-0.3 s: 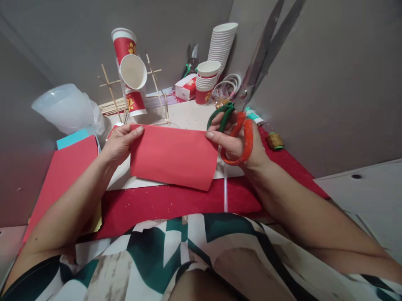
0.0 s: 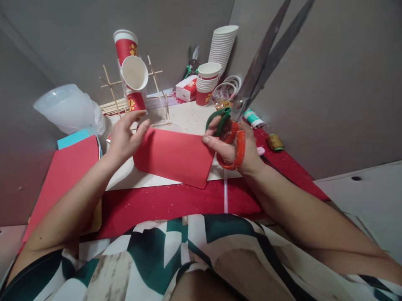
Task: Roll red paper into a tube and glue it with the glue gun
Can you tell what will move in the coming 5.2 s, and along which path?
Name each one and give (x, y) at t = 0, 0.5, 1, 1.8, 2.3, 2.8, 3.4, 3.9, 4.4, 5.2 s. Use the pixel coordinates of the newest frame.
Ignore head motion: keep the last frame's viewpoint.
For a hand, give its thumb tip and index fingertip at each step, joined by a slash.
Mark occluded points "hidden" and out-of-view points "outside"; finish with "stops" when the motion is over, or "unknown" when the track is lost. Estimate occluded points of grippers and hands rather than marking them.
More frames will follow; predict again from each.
large scissors with orange and green handles: (241, 105) (250, 117) (321, 90) (227, 112) (187, 160) (196, 150) stops
red paper sheet: (174, 156) (178, 162) (188, 146) (148, 159) (128, 158) (166, 171) (169, 172) (167, 170) (156, 164) (162, 175)
left hand: (155, 123)/(153, 119) (184, 136)/(174, 145) (121, 114)/(122, 127) (112, 139)/(117, 141) (75, 140)/(84, 138) (129, 148)/(138, 145) (147, 129)/(144, 139) (149, 130)/(143, 135) (127, 117)/(125, 126) (170, 161)/(169, 145)
right hand: (199, 139)/(209, 128) (202, 143)/(211, 134) (230, 127)/(246, 116) (202, 142)/(214, 133) (182, 161)/(181, 153) (160, 137)/(178, 153) (164, 147)/(183, 152) (158, 143)/(181, 149) (175, 158)/(195, 166) (178, 174)/(186, 180)

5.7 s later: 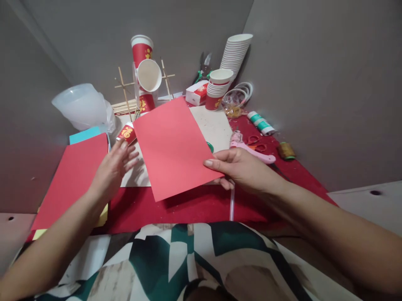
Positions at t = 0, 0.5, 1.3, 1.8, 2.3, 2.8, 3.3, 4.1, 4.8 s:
large scissors with orange and green handles: (210, 148) (210, 148) (194, 154) (209, 173) (203, 179) (203, 180) (205, 179) (204, 186) (207, 181)
red paper sheet: (176, 148) (140, 157) (124, 154) (106, 149) (107, 148) (109, 146) (115, 148) (118, 148) (122, 147)
left hand: (129, 141)/(132, 138) (143, 177)/(143, 171) (124, 175)/(119, 177) (115, 169)/(113, 168) (115, 168)/(111, 161) (118, 168)/(114, 163) (122, 169)/(120, 167) (124, 171)/(123, 168) (128, 174)/(129, 174)
right hand: (197, 166)/(209, 175) (194, 159)/(195, 162) (209, 163)/(212, 157) (221, 175)/(209, 194) (210, 179)/(200, 206) (209, 180)/(202, 208) (210, 178)/(204, 211) (204, 184)/(207, 217) (210, 179)/(204, 215)

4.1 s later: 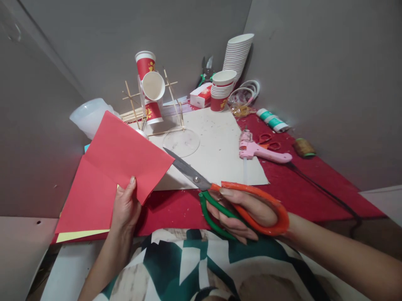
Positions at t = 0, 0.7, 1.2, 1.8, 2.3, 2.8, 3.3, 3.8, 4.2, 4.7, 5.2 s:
large scissors with orange and green handles: (212, 188) (214, 184) (211, 186) (212, 181) (213, 183) (214, 183) (215, 181) (220, 181) (226, 185) stops
red paper sheet: (129, 156) (132, 154) (133, 155) (137, 156) (144, 159) (147, 162) (153, 166) (159, 171) (166, 171) (167, 174) (170, 177)
left hand: (135, 176)/(134, 174) (138, 179)/(140, 180) (139, 180)/(143, 179) (145, 181)/(147, 176) (147, 183)/(148, 180) (151, 186)/(154, 179) (157, 190)/(160, 181) (163, 196)/(163, 185) (166, 197)/(167, 187) (160, 185)/(160, 182) (165, 187)/(167, 185)
right hand: (214, 186)/(219, 221) (219, 181)/(216, 219) (213, 185)/(220, 220) (214, 180)/(216, 215) (220, 183)/(216, 219) (214, 184)/(226, 219) (218, 180)/(220, 214) (227, 184)/(221, 218) (227, 185)/(232, 221) (231, 181)/(224, 217) (232, 183)/(230, 209)

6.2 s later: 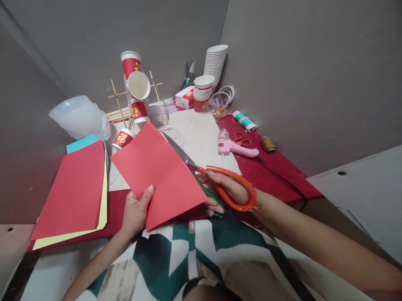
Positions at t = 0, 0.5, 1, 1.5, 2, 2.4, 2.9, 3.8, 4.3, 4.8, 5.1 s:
large scissors with orange and green handles: (199, 170) (199, 168) (199, 168) (201, 165) (203, 161) (203, 159) (215, 112) (197, 121) stops
red paper sheet: (156, 174) (160, 176) (160, 176) (163, 179) (166, 180) (166, 181) (138, 169) (149, 167) (168, 148) (184, 115) (176, 124)
red paper half sheet: hidden hidden hidden hidden hidden hidden hidden hidden (129, 165) (108, 169) (111, 165)
left hand: (154, 185)/(157, 183) (156, 186)/(159, 185) (158, 188)/(162, 188) (162, 189)/(164, 188) (166, 192)/(167, 191) (165, 192)/(167, 190) (136, 181)/(135, 179) (143, 173)/(140, 170) (117, 164)/(130, 173) (74, 160)/(63, 154) (123, 150)/(119, 134)
right hand: (204, 172)/(207, 197) (203, 170)/(202, 195) (203, 169)/(207, 195) (204, 165)/(212, 193) (206, 162)/(211, 188) (204, 158)/(210, 186) (212, 121)/(222, 125) (162, 143)/(176, 150) (177, 145)/(180, 147) (196, 121)/(199, 126) (188, 132)/(189, 133)

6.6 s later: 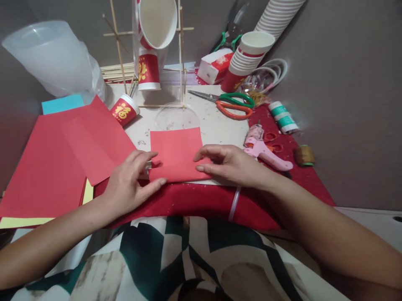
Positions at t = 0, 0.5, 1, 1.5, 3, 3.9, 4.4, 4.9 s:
red paper sheet: (177, 156) (182, 159) (185, 159) (185, 156) (184, 154) (184, 160) (185, 154) (182, 154)
left hand: (165, 180)/(159, 158) (169, 187)/(171, 173) (172, 183)/(173, 178) (173, 169)/(169, 170) (161, 143)/(155, 129) (158, 149)/(167, 149) (157, 146)/(167, 136) (164, 156)/(158, 153)
right hand: (197, 167)/(196, 165) (198, 177)/(197, 172) (201, 188)/(196, 180) (204, 170)/(194, 165) (202, 171)/(193, 167) (200, 171)/(192, 166) (202, 173)/(194, 166) (203, 173)/(194, 163)

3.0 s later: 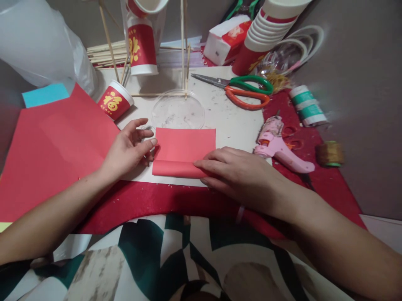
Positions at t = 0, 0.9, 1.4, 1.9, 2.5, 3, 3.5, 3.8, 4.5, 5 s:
red paper sheet: (184, 153) (184, 160) (185, 153) (181, 154) (174, 164) (171, 193) (199, 151) (183, 176) (182, 187) (183, 187)
left hand: (156, 141)/(150, 124) (153, 148)/(164, 148) (152, 145)/(163, 132) (158, 159)/(153, 154) (158, 153)/(160, 141) (200, 154)/(198, 157) (143, 114)/(146, 104) (142, 163)/(144, 152) (141, 163)/(143, 155) (133, 179)/(140, 172)
right hand: (204, 173)/(194, 167) (202, 174)/(193, 166) (204, 175)/(195, 166) (206, 175)/(195, 164) (211, 210)/(197, 184) (230, 144)/(233, 98) (245, 124)/(238, 116) (224, 152)/(212, 132) (220, 159)/(207, 154) (232, 158)/(220, 169)

